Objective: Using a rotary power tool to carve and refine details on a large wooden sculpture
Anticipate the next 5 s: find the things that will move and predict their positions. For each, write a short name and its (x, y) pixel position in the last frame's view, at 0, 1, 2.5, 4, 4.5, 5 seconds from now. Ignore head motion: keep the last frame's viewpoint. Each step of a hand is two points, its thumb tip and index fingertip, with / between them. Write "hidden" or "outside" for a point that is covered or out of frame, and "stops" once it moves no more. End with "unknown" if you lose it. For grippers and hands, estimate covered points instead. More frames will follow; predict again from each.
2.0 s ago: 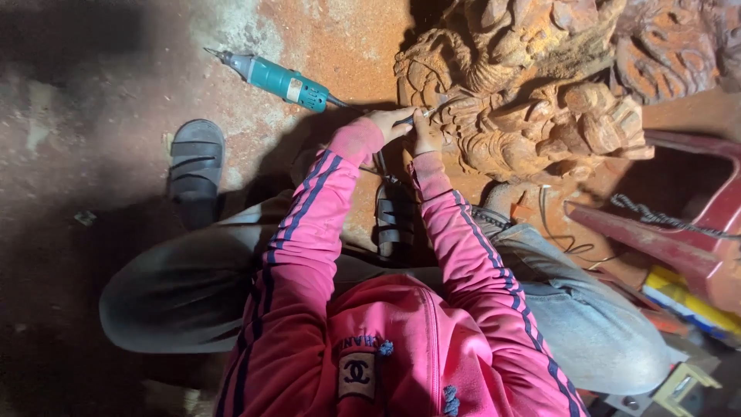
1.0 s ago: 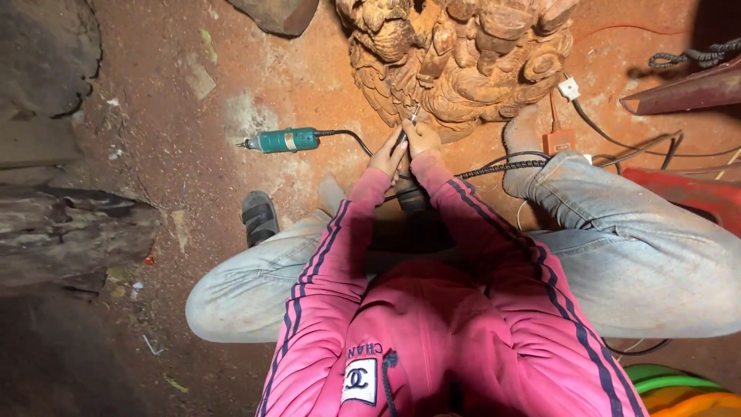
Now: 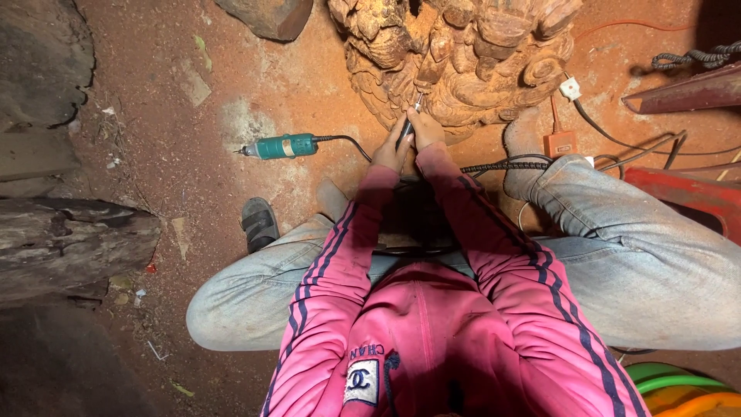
black pen-style rotary carving handpiece: (406, 127) (406, 132) (401, 131) (440, 119) (530, 144) outside
left hand: (412, 136)/(406, 115) (412, 143)/(407, 122) (403, 143)/(400, 123) (435, 144)/(429, 115) (523, 179)/(519, 140) (689, 297)/(730, 245)
right hand: (405, 110)/(407, 120) (404, 116)/(410, 122) (400, 120)/(403, 129) (431, 121)/(428, 135) (518, 147)/(510, 149) outside

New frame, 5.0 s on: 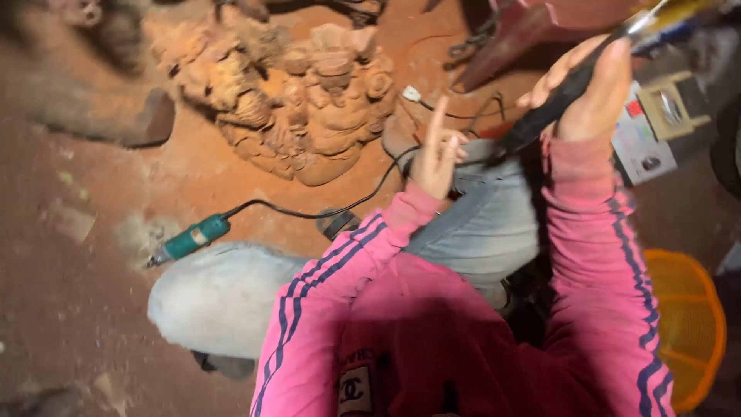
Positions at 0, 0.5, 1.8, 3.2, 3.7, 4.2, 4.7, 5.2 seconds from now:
black pen-style rotary carving handpiece: (573, 85) hidden (663, 107) (671, 118) (671, 118) hidden hidden hidden
teal corded die grinder: (192, 239) (192, 239) (192, 239) (192, 239) (192, 239) (192, 239) (192, 239) (171, 250)
left hand: (454, 141)/(442, 102) (435, 120)/(436, 92) (364, 116)/(363, 99) (359, 119)/(358, 102) (366, 121)/(364, 104) (367, 138)/(363, 123) (307, 180)/(302, 182) (221, 243)/(216, 241)
right hand: (632, 55)/(584, 61) outside (649, 111)/(662, 98) (626, 167)/(630, 166) (631, 169)/(636, 170) (606, 162)/(619, 159) (499, 84)/(505, 98) (337, 40)/(343, 47)

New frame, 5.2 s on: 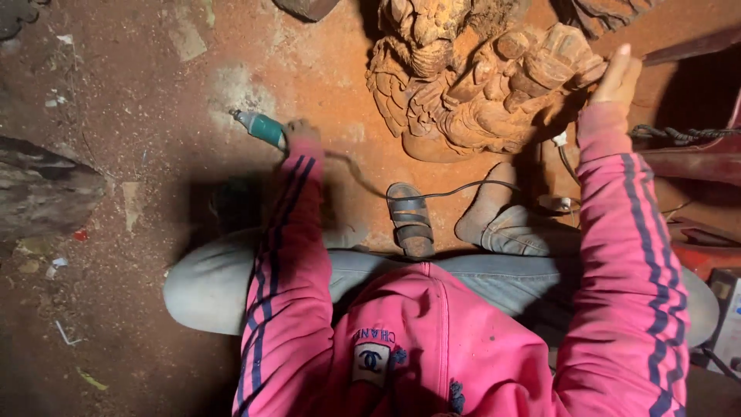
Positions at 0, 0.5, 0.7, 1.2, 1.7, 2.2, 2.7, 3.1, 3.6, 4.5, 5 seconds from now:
carved wooden Buddha sculpture: (472, 81) (466, 85) (468, 81) (373, 93) (318, 50) (327, 34) stops
left hand: (309, 141)/(305, 135) outside outside (248, 70)/(248, 49) (159, 20)/outside (268, 57)/(236, 60) (370, 155)/(396, 114) (331, 143)/(326, 114) (314, 140)/(279, 119) (315, 116)/(303, 81) (341, 134)/(324, 92)
right hand: (626, 52)/(613, 55) (644, 99)/(616, 116) (626, 104)/(606, 116) (521, 39)/(508, 45) outside (534, 198)/(537, 176) (522, 279)/(521, 251) (511, 280)/(514, 249) (515, 271)/(517, 241) (524, 264)/(526, 238) (675, 312)/(679, 285)

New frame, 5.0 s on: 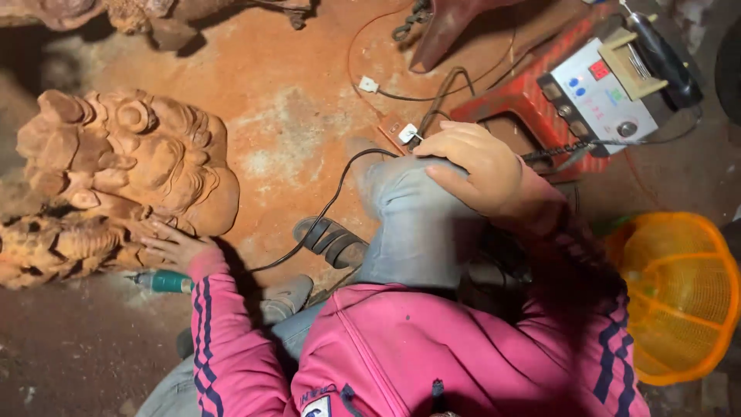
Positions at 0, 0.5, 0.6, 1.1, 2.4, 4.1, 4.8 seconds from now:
black pen-style rotary carving handpiece: (661, 54) (681, 75) (684, 71) (719, 75) (646, 139) hidden (201, 237)
left hand: (200, 238)/(151, 222) (208, 216)/(163, 195) (210, 215)/(166, 194) (207, 222)/(160, 199) (209, 228)/(161, 212) (194, 239)/(147, 216) (221, 235)/(207, 222)
right hand: (432, 176)/(418, 155) (660, 86)/(676, 66) (671, 83)/(687, 61) (688, 105)/(718, 76) (643, 140)/(654, 133) (448, 78)/(451, 60) (219, 219)/(230, 225)

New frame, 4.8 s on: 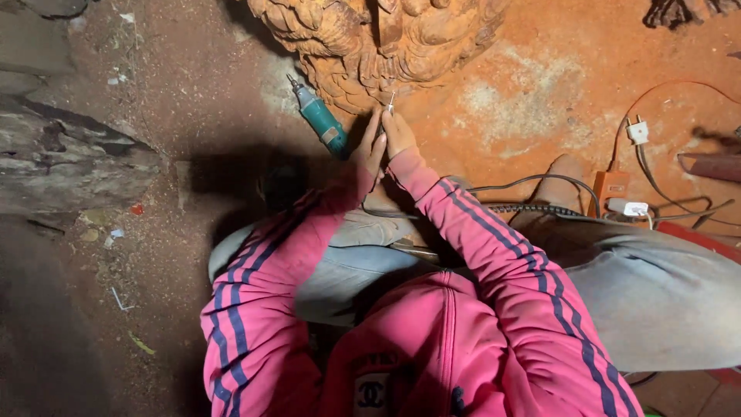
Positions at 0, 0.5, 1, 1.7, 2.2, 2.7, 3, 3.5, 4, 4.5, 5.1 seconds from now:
right hand: (384, 112)/(380, 123) (382, 104)/(382, 114) (389, 97)/(388, 111) (392, 103)/(385, 114) (390, 100)/(383, 110) (387, 101)/(383, 114) (387, 102)/(382, 116) (383, 104)/(380, 118) (381, 105)/(378, 116) (381, 107)/(382, 119) (389, 102)/(387, 115)

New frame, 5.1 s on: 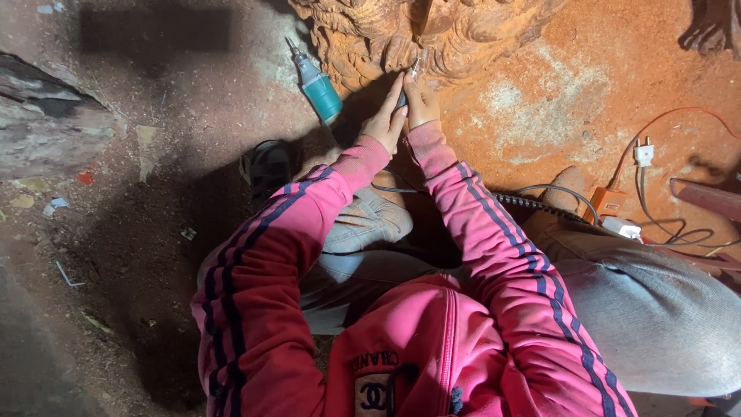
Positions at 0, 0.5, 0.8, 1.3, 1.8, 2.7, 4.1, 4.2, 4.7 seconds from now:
black pen-style rotary carving handpiece: (403, 97) (393, 104) (394, 104) (395, 104) (391, 103) (394, 102) (384, 100) stops
left hand: (402, 108)/(399, 77) (394, 115)/(390, 85) (393, 119)/(390, 83) (394, 119)/(391, 84) (392, 119)/(385, 86) (393, 119)/(388, 85) (385, 109)/(376, 82) stops
right hand: (408, 76)/(403, 91) (397, 88)/(395, 104) (398, 86)/(396, 103) (398, 87)/(400, 104) (393, 88)/(395, 94) (396, 86)/(399, 99) (381, 85)/(384, 104) (382, 88)/(389, 99) (380, 87)/(386, 96)

